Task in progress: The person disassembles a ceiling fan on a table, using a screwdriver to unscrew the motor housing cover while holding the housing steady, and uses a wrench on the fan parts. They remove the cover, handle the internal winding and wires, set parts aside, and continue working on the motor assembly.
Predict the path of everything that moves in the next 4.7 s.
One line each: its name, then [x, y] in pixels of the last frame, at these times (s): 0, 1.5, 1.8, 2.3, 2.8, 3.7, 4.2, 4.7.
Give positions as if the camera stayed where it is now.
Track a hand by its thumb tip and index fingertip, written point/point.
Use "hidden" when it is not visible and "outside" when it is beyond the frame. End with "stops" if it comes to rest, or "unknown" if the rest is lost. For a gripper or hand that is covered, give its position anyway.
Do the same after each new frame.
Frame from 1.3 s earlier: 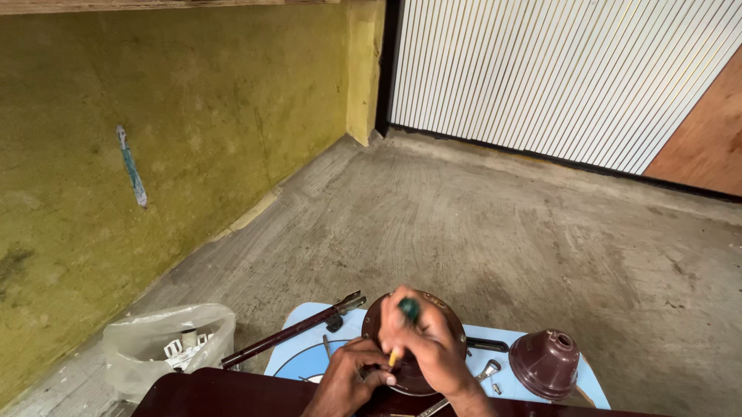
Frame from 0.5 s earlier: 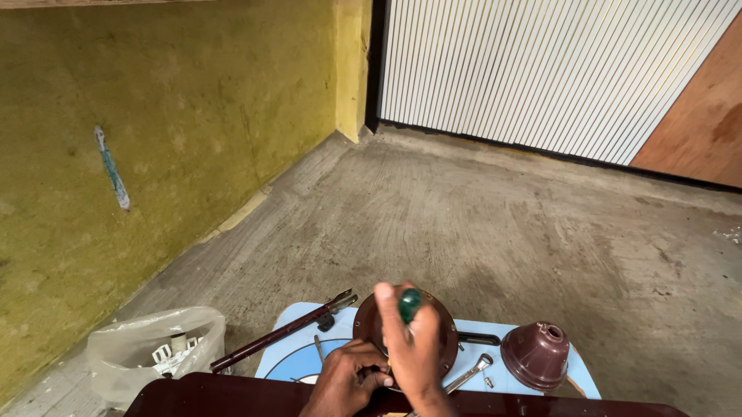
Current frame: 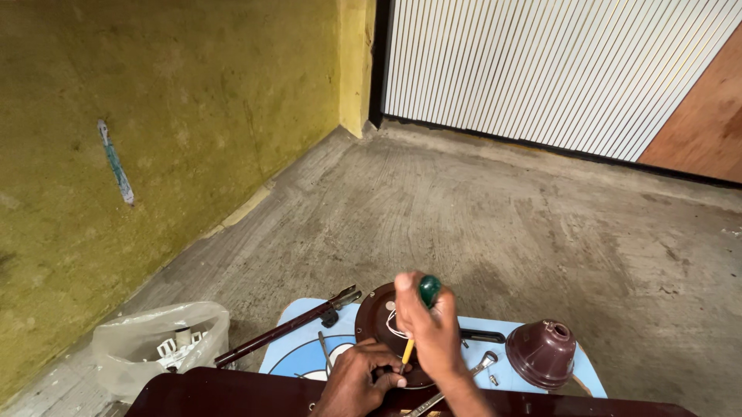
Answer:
green-handled screwdriver with yellow shaft: [417, 322] [423, 334] [424, 335] [440, 330] [443, 337] [437, 347] [438, 332] [436, 327]
left hand: [405, 385]/[402, 373] [411, 386]/[408, 373] [410, 390]/[404, 370] [413, 393]/[415, 368] [417, 398]/[415, 366] [420, 364]/[409, 285] [427, 361]/[408, 284] [428, 364]/[408, 284]
right hand: [402, 281]/[412, 313] [448, 283]/[426, 324] [449, 277]/[430, 305] [445, 276]/[450, 308] [465, 274]/[461, 305] [460, 289]/[445, 317] [446, 264]/[449, 295] [435, 261]/[445, 294]

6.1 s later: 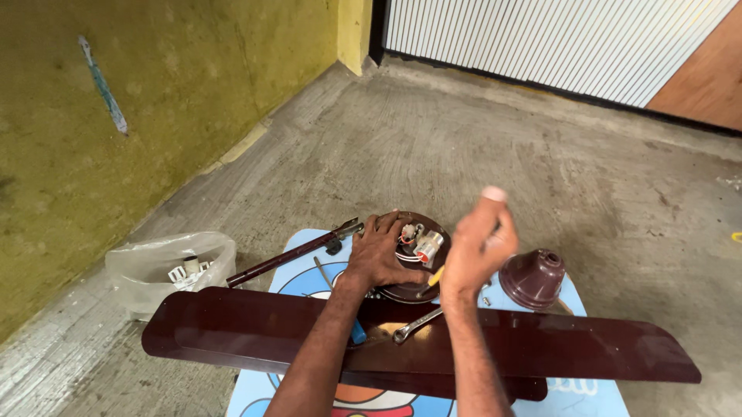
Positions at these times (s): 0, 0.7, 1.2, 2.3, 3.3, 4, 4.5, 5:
green-handled screwdriver with yellow shaft: [442, 271] [435, 256] [447, 258] [456, 264] [451, 257] [459, 262] [453, 280] [445, 251]
right hand: [492, 199]/[471, 229] [452, 196]/[435, 236] [454, 209]/[451, 235] [477, 213]/[461, 241] [445, 201]/[470, 225] [514, 203]/[492, 227] [515, 275]/[485, 262] [456, 222]/[473, 206]

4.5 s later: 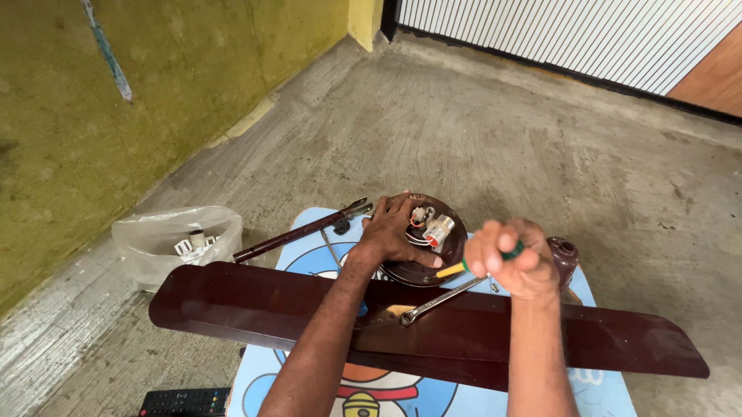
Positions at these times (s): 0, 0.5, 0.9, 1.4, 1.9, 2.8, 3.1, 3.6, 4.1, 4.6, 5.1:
green-handled screwdriver with yellow shaft: [468, 264] [460, 235] [461, 246] [457, 255] [463, 264] [483, 250] [481, 250] [473, 247] [466, 253] [456, 261] [466, 256]
right hand: [534, 262]/[503, 247] [474, 205]/[492, 189] [461, 182]/[485, 201] [483, 237]/[474, 222] [501, 266]/[505, 250] [499, 267]/[476, 236] [494, 266]/[473, 239] [490, 258]/[469, 236] [473, 273]/[491, 248] [465, 286]/[473, 255] [466, 271]/[484, 250]

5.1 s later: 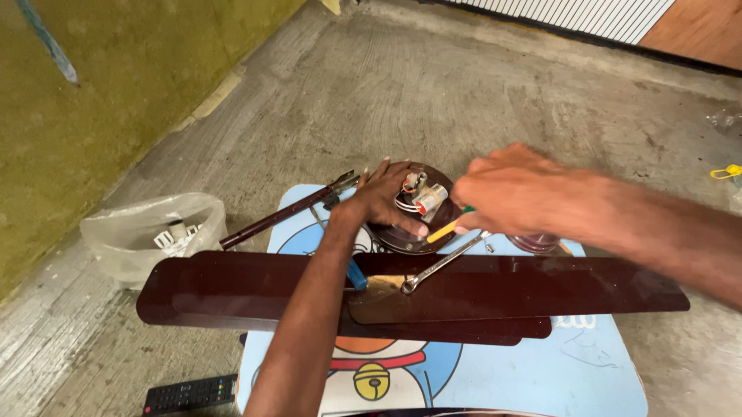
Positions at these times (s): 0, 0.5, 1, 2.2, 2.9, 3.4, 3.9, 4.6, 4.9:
green-handled screwdriver with yellow shaft: [460, 220] [524, 210] [516, 207] [512, 206] [494, 206] [464, 209] [472, 213] [468, 219] [461, 229]
left hand: [419, 243]/[416, 167] [409, 234]/[386, 167] [422, 237]/[382, 173] [444, 246]/[440, 227] [444, 249]/[435, 235] [443, 246]/[435, 238] [441, 248]/[435, 239] stops
right hand: [462, 235]/[478, 213] [533, 227]/[537, 204] [521, 222]/[522, 202] [525, 223]/[507, 197] [512, 223]/[490, 194] [499, 206]/[477, 193] [505, 213]/[494, 200] [473, 218]/[487, 199] [486, 228]/[491, 215]

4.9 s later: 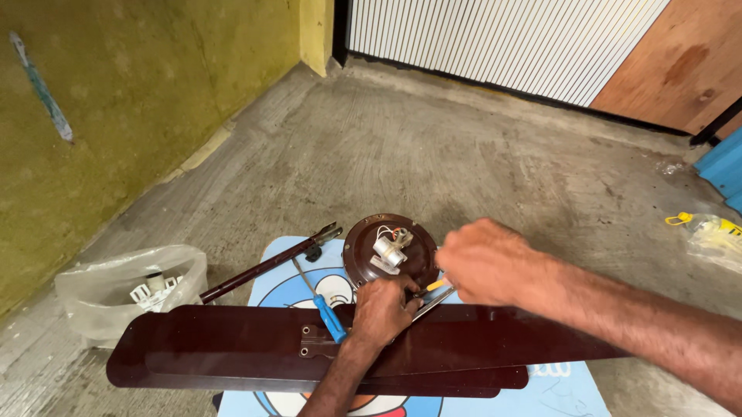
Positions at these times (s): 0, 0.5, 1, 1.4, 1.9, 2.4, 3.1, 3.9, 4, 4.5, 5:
green-handled screwdriver with yellow shaft: [441, 281] [441, 279] [424, 286] [447, 278] [438, 279] [437, 281] [451, 272] [483, 249] [483, 248] [483, 246] [472, 248]
left hand: [420, 303]/[414, 290] [402, 309]/[414, 288] [404, 309]/[414, 289] [405, 310]/[413, 290] [408, 311]/[411, 293] [410, 309]/[412, 293] [403, 305]/[401, 298] [430, 297]/[441, 267] [438, 290]/[437, 277] [441, 283]/[435, 278] [440, 283]/[435, 277]
right hand: [463, 281]/[467, 268] [453, 279]/[461, 266] [451, 273]/[453, 270] [449, 288]/[449, 261] [448, 286]/[452, 266] [439, 286]/[457, 270] [458, 293]/[452, 268] [503, 261]/[479, 245] [499, 260]/[477, 243] [497, 253]/[499, 242] [495, 257]/[485, 245]

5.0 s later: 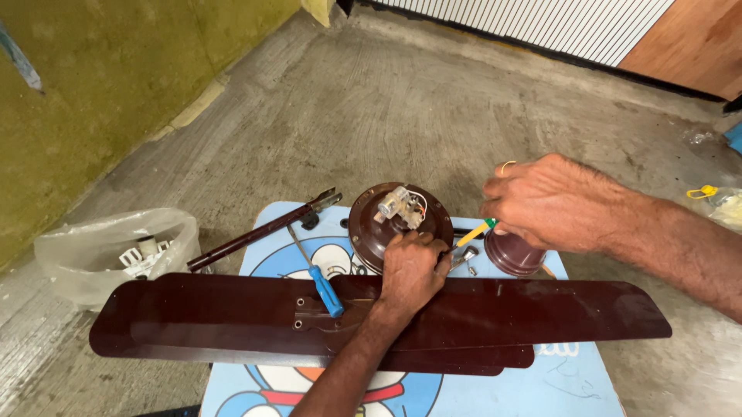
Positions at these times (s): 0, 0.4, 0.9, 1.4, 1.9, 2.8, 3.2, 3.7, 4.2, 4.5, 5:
green-handled screwdriver with yellow shaft: [486, 225] [476, 230] [482, 243] [470, 235] [475, 233] [479, 239] [529, 223] [521, 226] [509, 236] [495, 246] [500, 250]
left hand: [447, 260]/[442, 252] [446, 261]/[442, 255] [445, 263]/[441, 256] [444, 263]/[437, 254] [447, 264]/[441, 255] [445, 278]/[434, 262] [431, 264]/[412, 261] [442, 287]/[449, 266] [442, 284]/[435, 261] [444, 283]/[431, 263] [443, 280]/[433, 268]
right hand: [512, 236]/[501, 221] [500, 235]/[500, 221] [497, 254]/[509, 235] [494, 235]/[496, 225] [502, 231]/[502, 222] [486, 248]/[499, 224] [530, 239]/[533, 215] [522, 239]/[534, 217] [514, 250]/[522, 231] [500, 253]/[508, 233] [490, 244]/[525, 244]

